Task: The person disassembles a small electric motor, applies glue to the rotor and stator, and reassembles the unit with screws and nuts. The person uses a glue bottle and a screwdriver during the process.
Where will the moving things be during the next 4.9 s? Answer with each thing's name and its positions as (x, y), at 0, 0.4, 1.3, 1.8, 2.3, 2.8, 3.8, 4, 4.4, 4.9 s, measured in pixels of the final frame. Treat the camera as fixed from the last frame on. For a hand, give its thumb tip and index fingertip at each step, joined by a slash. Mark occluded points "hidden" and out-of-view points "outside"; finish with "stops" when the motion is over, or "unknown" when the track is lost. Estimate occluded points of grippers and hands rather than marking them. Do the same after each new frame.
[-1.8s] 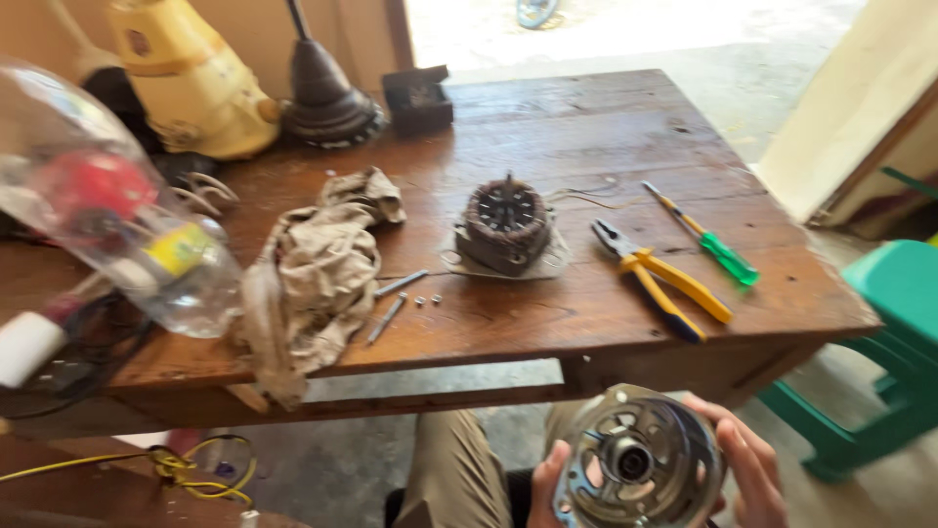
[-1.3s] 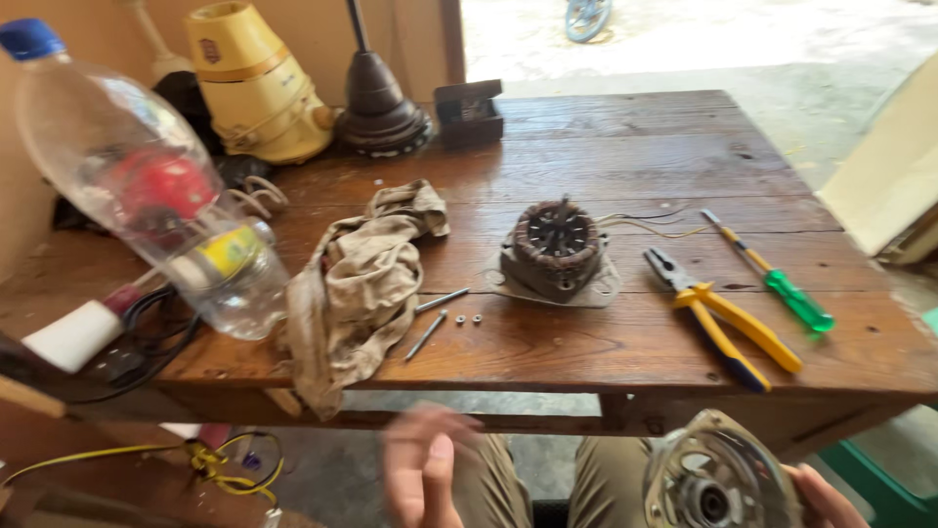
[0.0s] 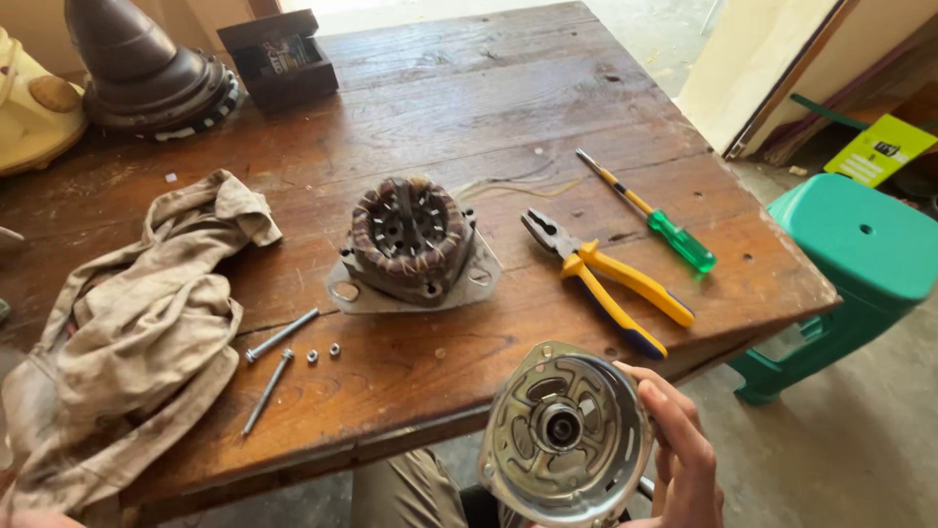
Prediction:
round silver metal motor end cover: (564, 433) (539, 347) (564, 264) (558, 253) (562, 248) stops
electric motor body with copper windings: (412, 245) (412, 245) (435, 238) (434, 247) (431, 248) (436, 248) (438, 246) (435, 245) stops
left hand: (142, 422)/(105, 412) (447, 368)/(360, 318) (413, 244)/(413, 203) (421, 227)/(439, 202) (449, 213)/(420, 203) (427, 219)/(436, 202) (434, 218)/(429, 205) (449, 218)/(417, 207) (437, 213)/(433, 195) (450, 215)/(410, 213)
right hand: (602, 510)/(657, 394) (544, 413)/(639, 310) (532, 320)/(632, 243) (521, 307)/(615, 231) (524, 297)/(618, 222) stops

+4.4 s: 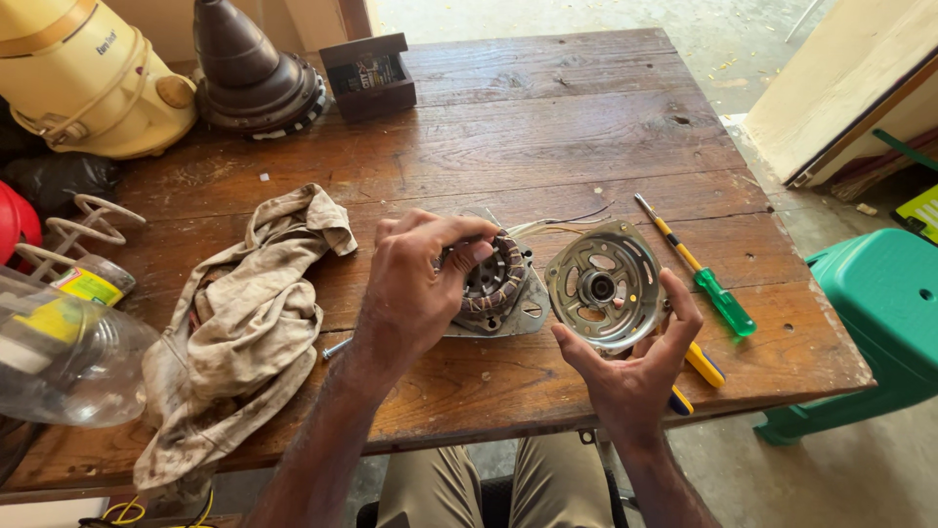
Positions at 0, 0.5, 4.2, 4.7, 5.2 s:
round silver metal motor end cover: (604, 287) (603, 289) (590, 295) (604, 341) (601, 367)
left hand: (494, 252)/(493, 233) (506, 254)/(468, 245) outside outside (447, 500)/(408, 469)
right hand: (558, 332)/(665, 274) (556, 332)/(663, 274) (540, 322)/(673, 238) (568, 393)/(682, 325) (567, 413)/(669, 332)

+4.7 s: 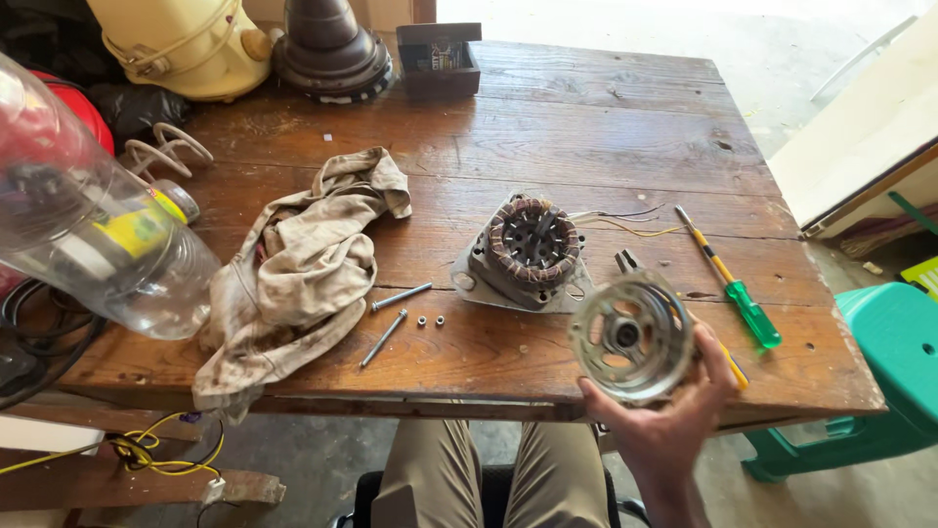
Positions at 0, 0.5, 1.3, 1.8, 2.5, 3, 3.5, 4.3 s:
round silver metal motor end cover: (632, 337) (623, 363) (622, 359) (626, 363) (620, 354) stops
white squeeze bottle with red nozzle: hidden (454, 455) (714, 470) (762, 460) (718, 407) (711, 398) (707, 399) (682, 412)
left hand: (310, 483)/(298, 477) (455, 471)/(422, 435) (608, 437)/(553, 374) (588, 367)/(571, 365) (568, 362)/(556, 353) (573, 361)/(563, 351) (575, 365)/(565, 353) (578, 373)/(566, 360)
right hand: (588, 383)/(709, 331) (583, 404)/(693, 337) (683, 493)/(717, 450) (724, 469)/(788, 443) (704, 436)/(736, 388) (701, 430)/(724, 374) (702, 435)/(720, 377) (672, 443)/(698, 391)

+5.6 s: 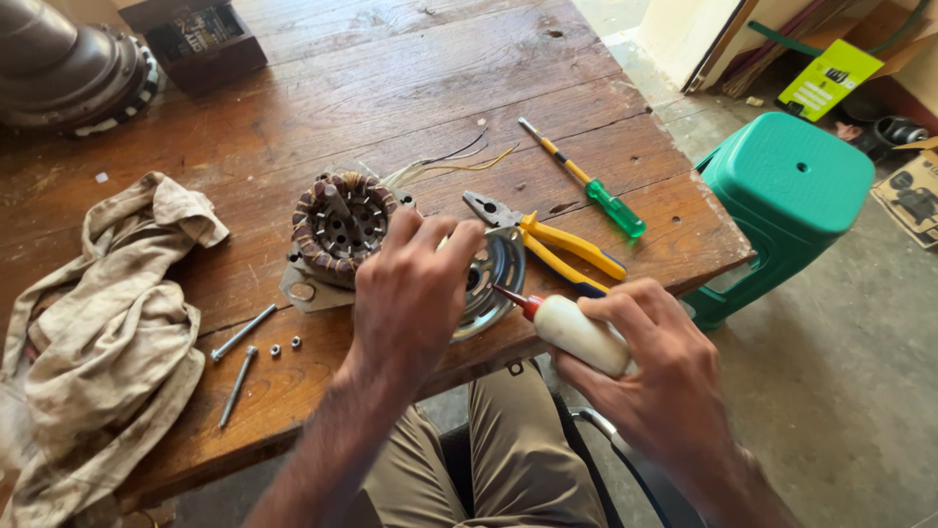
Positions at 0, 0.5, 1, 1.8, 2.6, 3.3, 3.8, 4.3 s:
round silver metal motor end cover: (491, 279) (494, 256) (499, 254) (503, 251) (492, 270) (494, 308) (500, 303) (521, 306)
white squeeze bottle with red nozzle: (575, 331) (543, 293) (534, 293) (531, 293) (617, 329) (733, 309) (718, 312) (603, 307)
left hand: (459, 246)/(474, 234) (477, 210)/(480, 204) (489, 217)/(496, 202) (492, 237)/(492, 215) (477, 237)/(465, 234) (444, 336)/(438, 327) (476, 358)/(472, 361) (524, 367)/(515, 364)
right hand: (557, 360)/(586, 311) (531, 315)/(552, 270) (522, 321)/(538, 272) (526, 322)/(533, 275) (583, 348)/(621, 308) (703, 325)/(751, 291) (686, 328)/(732, 300) (600, 322)/(612, 295)

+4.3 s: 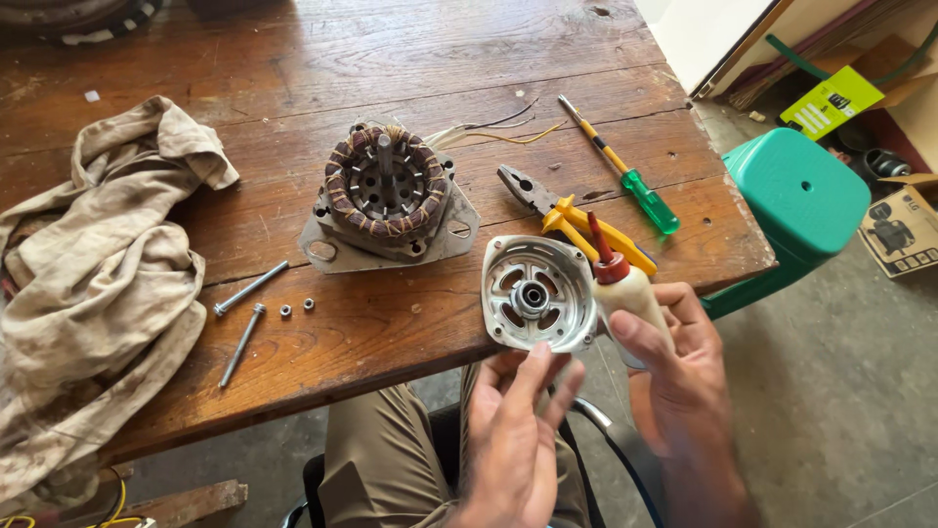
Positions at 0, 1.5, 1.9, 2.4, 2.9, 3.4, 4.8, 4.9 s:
round silver metal motor end cover: (538, 295) (534, 262) (533, 257) (537, 258) (536, 259) (534, 264) (527, 271) (526, 271)
white squeeze bottle with red nozzle: (627, 305) (635, 338) (619, 313) (613, 309) (587, 315) (589, 330) (620, 353) (632, 356)
left hand: (536, 357)/(523, 352) (491, 279)/(473, 285) (497, 283)/(482, 284) (496, 287)/(483, 289) (500, 293)/(484, 297) (492, 294)/(480, 301) (484, 295)/(471, 305) (481, 291)/(465, 302)
right hand: (624, 319)/(636, 294) (596, 344)/(645, 307) (580, 321)/(627, 287) (576, 315)/(619, 284) (556, 325)/(599, 289) (549, 332)/(604, 312) (603, 349)/(618, 340) (624, 353)/(634, 345)

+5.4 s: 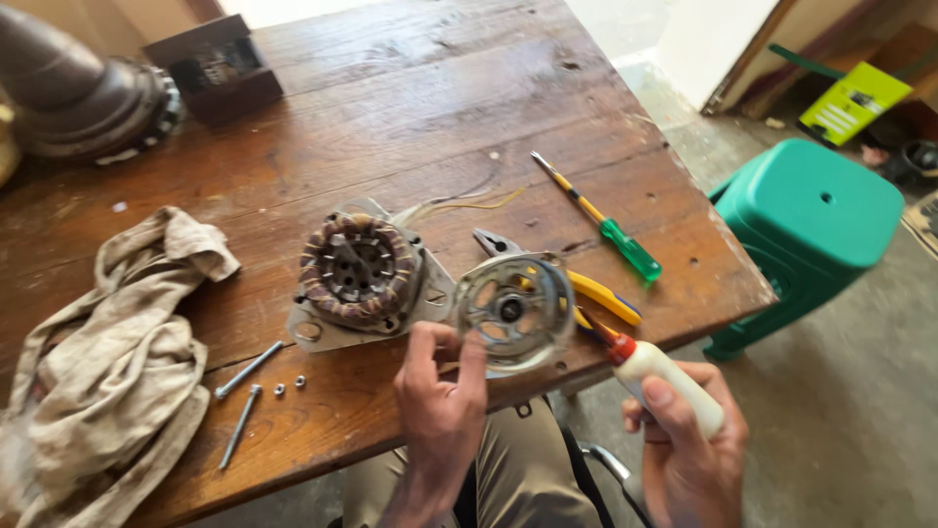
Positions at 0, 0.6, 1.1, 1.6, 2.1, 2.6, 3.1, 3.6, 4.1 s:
electric motor body with copper windings: (365, 277) (365, 277) (388, 272) (385, 276) (379, 270) (375, 275) (369, 258) (363, 246) (362, 248)
white squeeze bottle with red nozzle: (663, 384) (698, 345) (692, 360) (693, 355) (636, 348) (584, 315) (535, 267) (483, 219) (457, 213)
left hand: (472, 334)/(461, 349) (426, 346)/(405, 333) (327, 258)/(339, 279) (364, 321)/(359, 320) (379, 314)/(360, 305) (394, 327)/(375, 309) (392, 292)/(371, 288) (364, 279)/(353, 283) (368, 280)/(353, 284)
right hand: (661, 387)/(662, 375) (691, 346)/(687, 327) (687, 360)/(687, 346) (685, 354)/(686, 343) (621, 355)/(637, 334) (553, 331)/(583, 291) (499, 280)/(544, 233) (454, 243)/(475, 193) (436, 241)/(448, 185)

